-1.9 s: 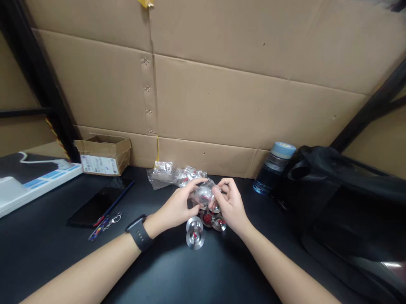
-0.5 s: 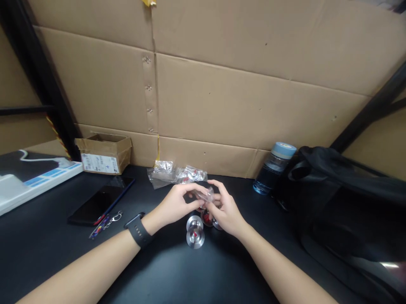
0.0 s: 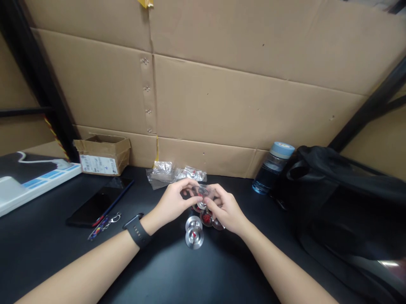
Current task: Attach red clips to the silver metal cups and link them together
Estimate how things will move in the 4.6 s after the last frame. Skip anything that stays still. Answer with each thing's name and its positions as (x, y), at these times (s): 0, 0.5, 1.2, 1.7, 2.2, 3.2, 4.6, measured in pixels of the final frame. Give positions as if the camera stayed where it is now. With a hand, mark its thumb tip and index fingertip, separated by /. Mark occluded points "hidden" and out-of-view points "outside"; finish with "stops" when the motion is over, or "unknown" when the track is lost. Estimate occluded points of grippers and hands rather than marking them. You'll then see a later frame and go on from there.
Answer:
clear plastic bag: (200, 193) (201, 204) (201, 204) (201, 196) (202, 197) (204, 196) (207, 181)
silver metal cup with red loop: hidden (199, 207) (201, 205) (200, 202) (200, 201) (203, 200) (214, 242)
silver metal cup with red loop: hidden (199, 207) (200, 204) (200, 202) (200, 201) (203, 200) (207, 217)
left hand: (202, 198)/(200, 189) (202, 196)/(201, 195) (200, 194)/(203, 195) (202, 193)/(201, 186) (199, 191)/(198, 192) (198, 188)/(197, 189) (202, 193)/(199, 183)
right hand: (205, 199)/(204, 193) (216, 186)/(215, 194) (203, 204)/(202, 194) (204, 199)/(212, 202) (205, 201)/(213, 202) (210, 193)/(209, 201) (210, 194)/(212, 183)

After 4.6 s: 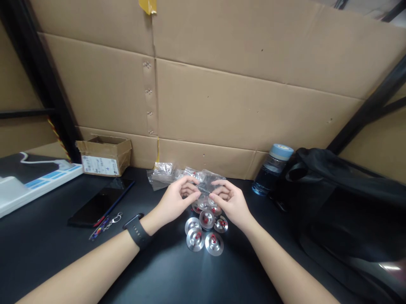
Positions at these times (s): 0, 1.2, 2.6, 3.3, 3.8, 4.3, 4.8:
clear plastic bag: (207, 183) (213, 181) (166, 172) stops
clear plastic bag: (184, 180) (184, 180) (184, 180) (184, 180) (184, 180) (192, 188) (194, 189)
left hand: (202, 195)/(199, 185) (205, 198)/(205, 195) (172, 181)/(171, 177) (193, 203)/(198, 194) (189, 200)/(193, 192) (189, 201)/(195, 196) (189, 203)/(197, 199)
right hand: (210, 195)/(212, 185) (216, 189)/(217, 188) (207, 201)/(202, 200) (209, 199)/(205, 196) (213, 197)/(208, 198) (211, 206)/(208, 206) (210, 208)/(207, 207)

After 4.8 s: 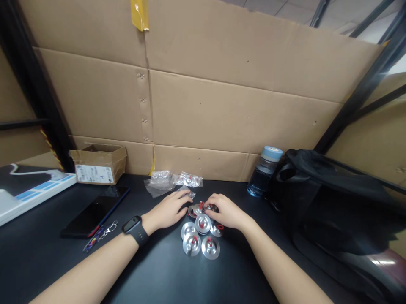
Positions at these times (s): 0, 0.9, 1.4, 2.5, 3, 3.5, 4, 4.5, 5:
clear plastic bag: (186, 193) (186, 193) (187, 195) (179, 187) (198, 201) (194, 198) (194, 201) (195, 190) (194, 192)
silver metal cup with red loop: hidden hidden hidden (179, 187) (197, 203) (192, 200) (188, 202) (190, 191) (186, 189)
left hand: (185, 208)/(193, 203) (185, 208)/(194, 203) (186, 207)/(191, 204) (180, 189)/(186, 186) (199, 199)/(202, 201) (197, 206)/(198, 189) (192, 206)/(200, 193) (192, 198)/(191, 183) (193, 193)/(195, 190)
right hand: (206, 212)/(203, 211) (206, 213)/(203, 210) (206, 212)/(204, 210) (207, 212)/(203, 208) (206, 197)/(201, 194) (208, 197)/(202, 190) (205, 204)/(198, 190) (203, 205)/(197, 201) (201, 210)/(195, 212)

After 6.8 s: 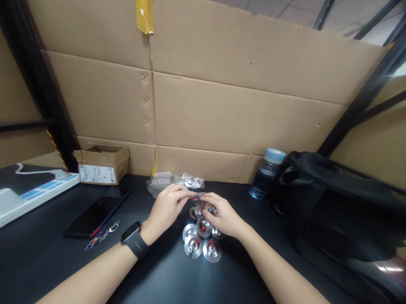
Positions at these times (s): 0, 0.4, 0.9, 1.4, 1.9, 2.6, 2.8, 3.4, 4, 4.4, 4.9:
clear plastic bag: (197, 197) (195, 198) (198, 201) (196, 202) (198, 203) (201, 205) (200, 204) (199, 204) (199, 206) (201, 201) (195, 204)
silver metal cup with red loop: hidden (194, 198) (195, 200) (195, 201) (198, 205) (201, 207) (201, 209) (200, 209) (203, 211) (205, 213) (204, 226)
left hand: (191, 196)/(196, 195) (188, 193)/(192, 192) (193, 201)/(196, 193) (193, 206)/(198, 200) (194, 201)/(197, 203) (194, 200)/(196, 200) (193, 200)/(196, 197) (194, 198)/(196, 198) (197, 211)/(200, 209) (199, 205)/(199, 189) (192, 192)/(189, 178)
right hand: (206, 211)/(197, 200) (205, 213)/(197, 203) (205, 204)/(197, 201) (204, 209)/(196, 200) (208, 203)/(200, 200) (206, 201)/(205, 194) (206, 201)/(205, 195) (205, 205)/(202, 201) (206, 200)/(203, 200) (207, 198)/(208, 196) (205, 204)/(206, 199)

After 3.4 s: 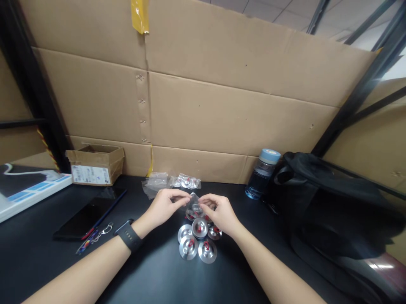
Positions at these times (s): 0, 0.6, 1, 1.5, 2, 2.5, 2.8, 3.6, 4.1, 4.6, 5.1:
clear plastic bag: (195, 205) (194, 207) (196, 202) (190, 205) (194, 200) (165, 182) (160, 180) (163, 184) (165, 184) (165, 189) (166, 195)
silver metal cup with red loop: (200, 228) (200, 228) (200, 228) (200, 228) (200, 228) (200, 228) (200, 228) (202, 225) (204, 216) stops
silver metal cup with red loop: (196, 210) (199, 212) (201, 213) (199, 228) (199, 228) (199, 228) (199, 228) (201, 224) (205, 214) (205, 209) hidden
left hand: (190, 199)/(192, 199) (193, 212)/(195, 210) (194, 206)/(194, 190) (188, 193)/(185, 179) (195, 216)/(202, 193) (167, 183)/(172, 181) (169, 191)/(174, 187) (172, 195)/(179, 184) (172, 196)/(180, 184) (186, 204)/(189, 193) (195, 208)/(199, 207)
right hand: (201, 205)/(198, 202) (202, 201)/(199, 201) (203, 198)/(203, 197) (200, 205)/(202, 200) (201, 202)/(199, 193) (197, 206)/(196, 203) (198, 212)/(194, 210) (197, 243)/(191, 223) (202, 227)/(195, 213) (201, 204)/(202, 194) (198, 206)/(204, 207)

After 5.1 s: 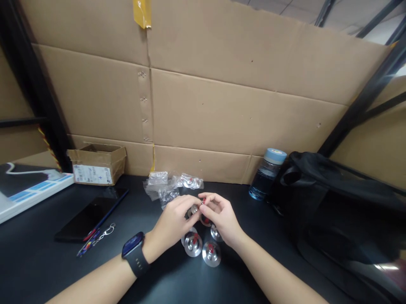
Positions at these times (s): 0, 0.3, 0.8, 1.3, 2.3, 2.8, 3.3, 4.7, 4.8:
left hand: (199, 209)/(203, 208) (202, 212)/(199, 215) (203, 213)/(202, 211) (196, 220)/(195, 218) (168, 208)/(169, 212) (177, 199)/(175, 203) (179, 205)/(184, 199) (202, 216)/(205, 208) (201, 213)/(203, 208)
right hand: (202, 208)/(209, 208) (199, 219)/(208, 217) (199, 220)/(206, 203) (193, 224)/(199, 203) (226, 204)/(225, 201) (214, 208)/(211, 206) (214, 211)/(210, 210) (209, 209)/(209, 211) (207, 212)/(207, 213)

